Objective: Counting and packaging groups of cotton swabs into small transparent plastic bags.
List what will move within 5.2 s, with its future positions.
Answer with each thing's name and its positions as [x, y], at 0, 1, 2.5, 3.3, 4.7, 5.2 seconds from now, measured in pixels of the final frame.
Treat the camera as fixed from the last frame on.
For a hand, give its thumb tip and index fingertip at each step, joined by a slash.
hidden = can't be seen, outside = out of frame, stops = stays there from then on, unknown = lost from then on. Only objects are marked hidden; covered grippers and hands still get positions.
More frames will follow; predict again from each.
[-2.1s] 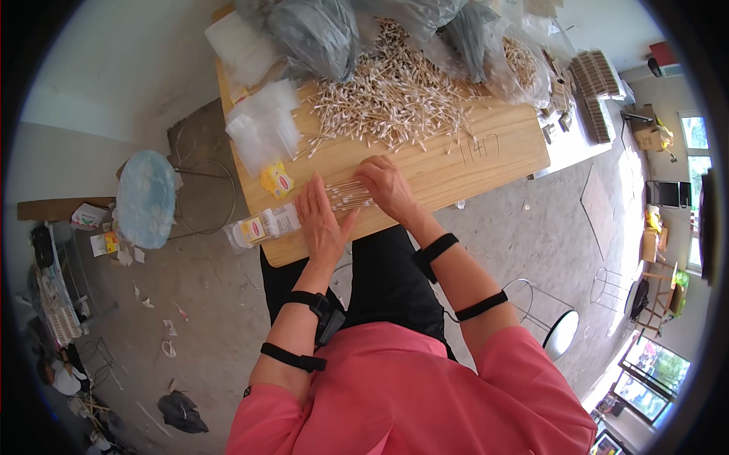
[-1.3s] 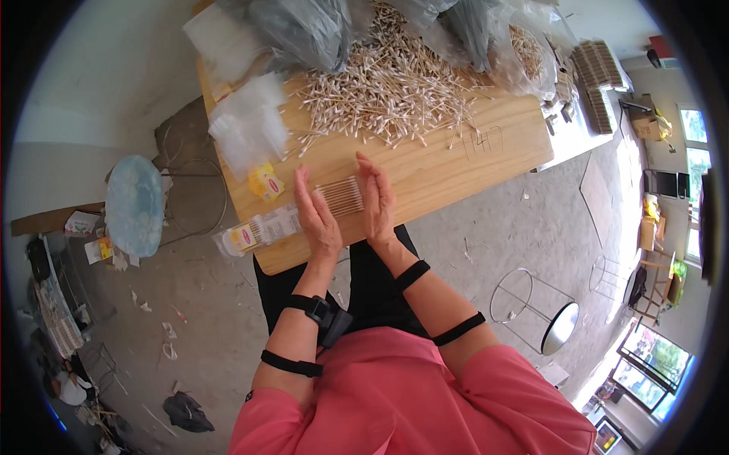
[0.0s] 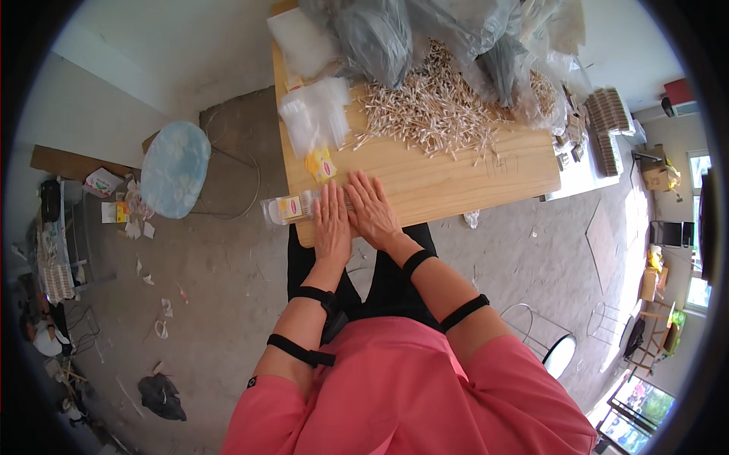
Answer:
bunch of cotton swabs: [345, 204] [325, 202] [325, 200] [323, 203] [303, 208] [298, 210]
white printed paper strip: [310, 205] [316, 203] [322, 201] [319, 203] [333, 200] [335, 199]
left hand: [345, 219]/[339, 186] [322, 231]/[298, 193] [293, 211]/[266, 186] [280, 205]/[284, 214] [278, 213]/[288, 212] [305, 204]/[307, 206]
right hand: [347, 211]/[348, 182] [350, 212]/[344, 185] [350, 195]/[346, 175] [336, 191]/[327, 178] [316, 196]/[305, 182] [314, 195]/[304, 183]

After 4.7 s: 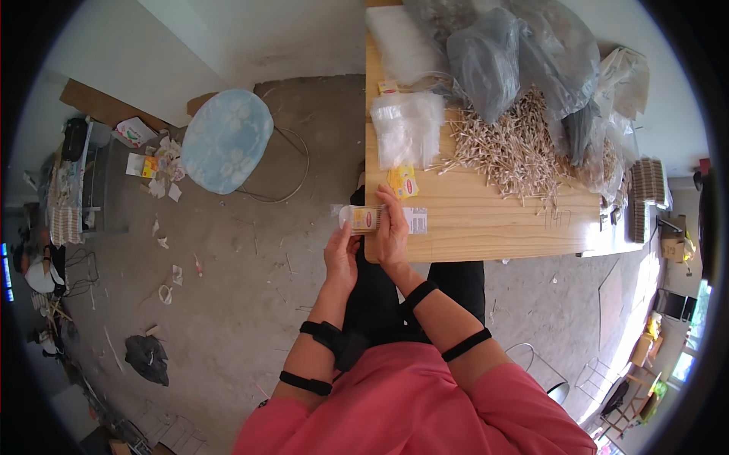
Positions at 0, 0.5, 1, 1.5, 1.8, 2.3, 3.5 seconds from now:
bunch of cotton swabs: [369, 218] [363, 219] [361, 220] [356, 219] [351, 217] stops
left hand: [340, 218]/[348, 218] [370, 214]/[368, 215] [367, 215]/[368, 217] [366, 214]/[365, 215] [351, 211]/[355, 211] [348, 211]/[356, 212] [346, 207]/[354, 207]
right hand: [386, 210]/[380, 193] [386, 209]/[379, 195] [384, 210]/[376, 194] [393, 220]/[399, 196] [385, 238]/[398, 211] [372, 239]/[383, 208] [369, 221]/[382, 203]

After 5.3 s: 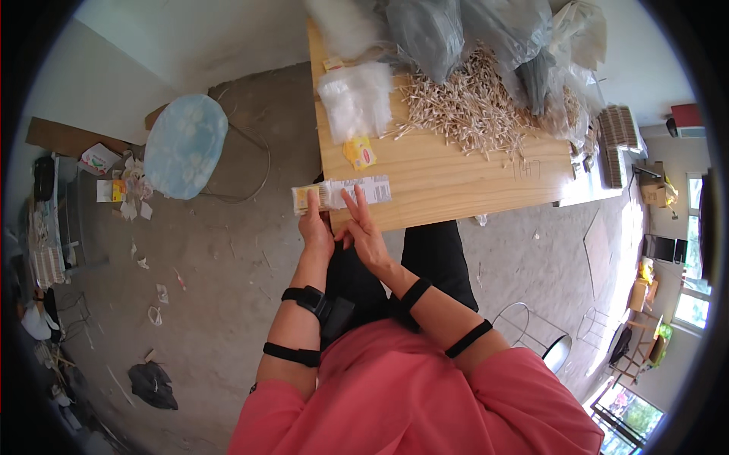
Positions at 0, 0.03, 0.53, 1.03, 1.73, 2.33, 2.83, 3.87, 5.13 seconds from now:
white printed paper strip: [358, 192] [360, 191] [359, 192] [357, 191] [359, 190] [341, 192] [345, 193] [358, 193] [354, 195]
left hand: [306, 191]/[323, 189] [305, 191]/[322, 189] [314, 190]/[324, 187] [311, 188]/[318, 181] [312, 189]/[322, 182] [317, 190]/[327, 187] [284, 204]/[280, 189] [297, 186]/[295, 172] [298, 192]/[306, 187]
right hand: [350, 222]/[356, 185] [350, 222]/[357, 184] [349, 228]/[348, 189] [345, 214]/[349, 178] [338, 186]/[347, 175] [341, 215]/[337, 189] [356, 216]/[358, 185] [340, 209]/[341, 178] [334, 217]/[337, 182]

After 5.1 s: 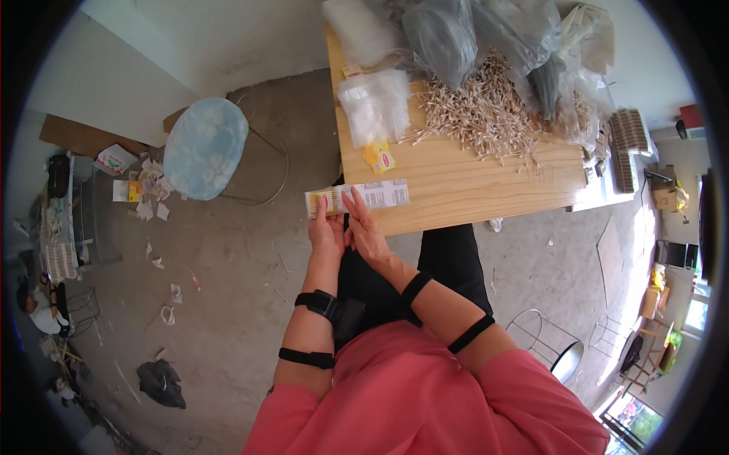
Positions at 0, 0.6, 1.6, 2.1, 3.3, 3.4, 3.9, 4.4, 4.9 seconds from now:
bunch of cotton swabs: [326, 201] [295, 207] hidden hidden hidden hidden hidden hidden hidden
small clear bag with yellow label: [325, 201] [294, 207] [432, 203] [452, 215] [450, 225] [453, 228] [479, 251] [470, 237] [445, 206]
left hand: [317, 196]/[324, 191] [289, 200]/[294, 194] [428, 205]/[425, 197] [444, 211]/[445, 201] [447, 234]/[449, 227] [457, 243]/[458, 234] [462, 241]/[462, 228] [462, 238]/[461, 232] [437, 201]/[439, 196]
right hand: [352, 220]/[355, 187] [396, 221]/[397, 196] [453, 215]/[458, 204] [460, 227]/[470, 222] [456, 233]/[460, 237] [455, 235]/[459, 240] [492, 244]/[491, 243] [481, 241]/[482, 236] [453, 198]/[455, 197]

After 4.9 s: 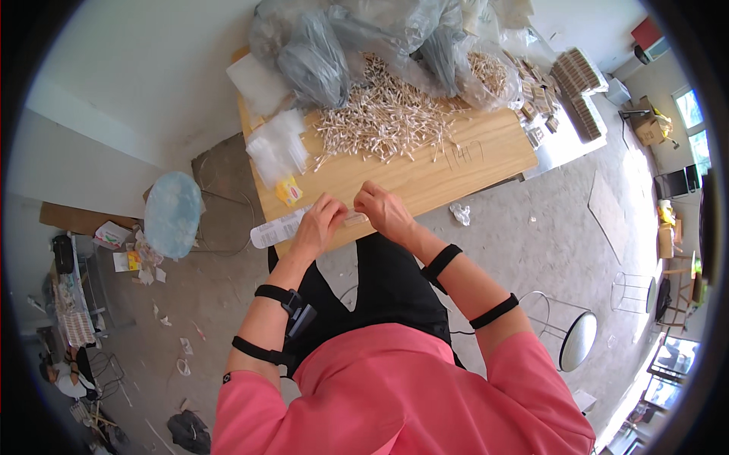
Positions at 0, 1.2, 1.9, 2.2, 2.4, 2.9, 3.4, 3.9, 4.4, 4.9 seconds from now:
bunch of cotton swabs: hidden hidden hidden [314, 244] [288, 280] [331, 369] [283, 351] hidden hidden hidden
small clear bag with yellow label: [353, 217] [355, 215] [353, 223] [314, 244] [291, 280] [331, 369] [285, 350] [308, 273] [313, 216] [323, 227]
left hand: [343, 215]/[342, 210] [352, 218]/[349, 213] [340, 214]/[340, 205] [328, 254]/[316, 227] [304, 288]/[280, 266] [321, 389]/[288, 389] [268, 350]/[228, 330] [297, 274]/[291, 271] [311, 224]/[307, 219] [320, 230]/[316, 227]
right hand: [361, 207]/[361, 206] [363, 215]/[365, 211] [363, 212]/[360, 207] [342, 228]/[342, 221] [328, 264]/[325, 252] [323, 345]/[296, 324] [324, 334]/[323, 330] [319, 271]/[320, 265] [323, 220]/[326, 214] [331, 225]/[332, 222]

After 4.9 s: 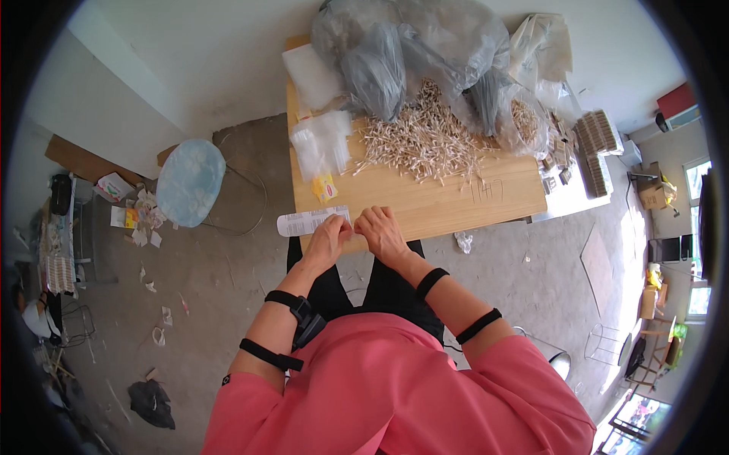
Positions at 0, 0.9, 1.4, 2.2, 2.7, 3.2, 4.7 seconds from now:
small clear bag with yellow label: [352, 230] [364, 228] [369, 242] [397, 256] [368, 272] [371, 263] [351, 218]
left hand: [348, 232]/[345, 229] [355, 225]/[351, 218] [351, 243]/[350, 234] [389, 259]/[377, 252] [369, 260]/[359, 260] [373, 269]/[358, 265] [351, 213]/[348, 208]
right hand: [361, 230]/[361, 227] [379, 223]/[380, 217] [397, 236]/[401, 227] [406, 248]/[411, 250] [376, 260]/[374, 260] [383, 256]/[382, 258] [357, 211]/[360, 207]

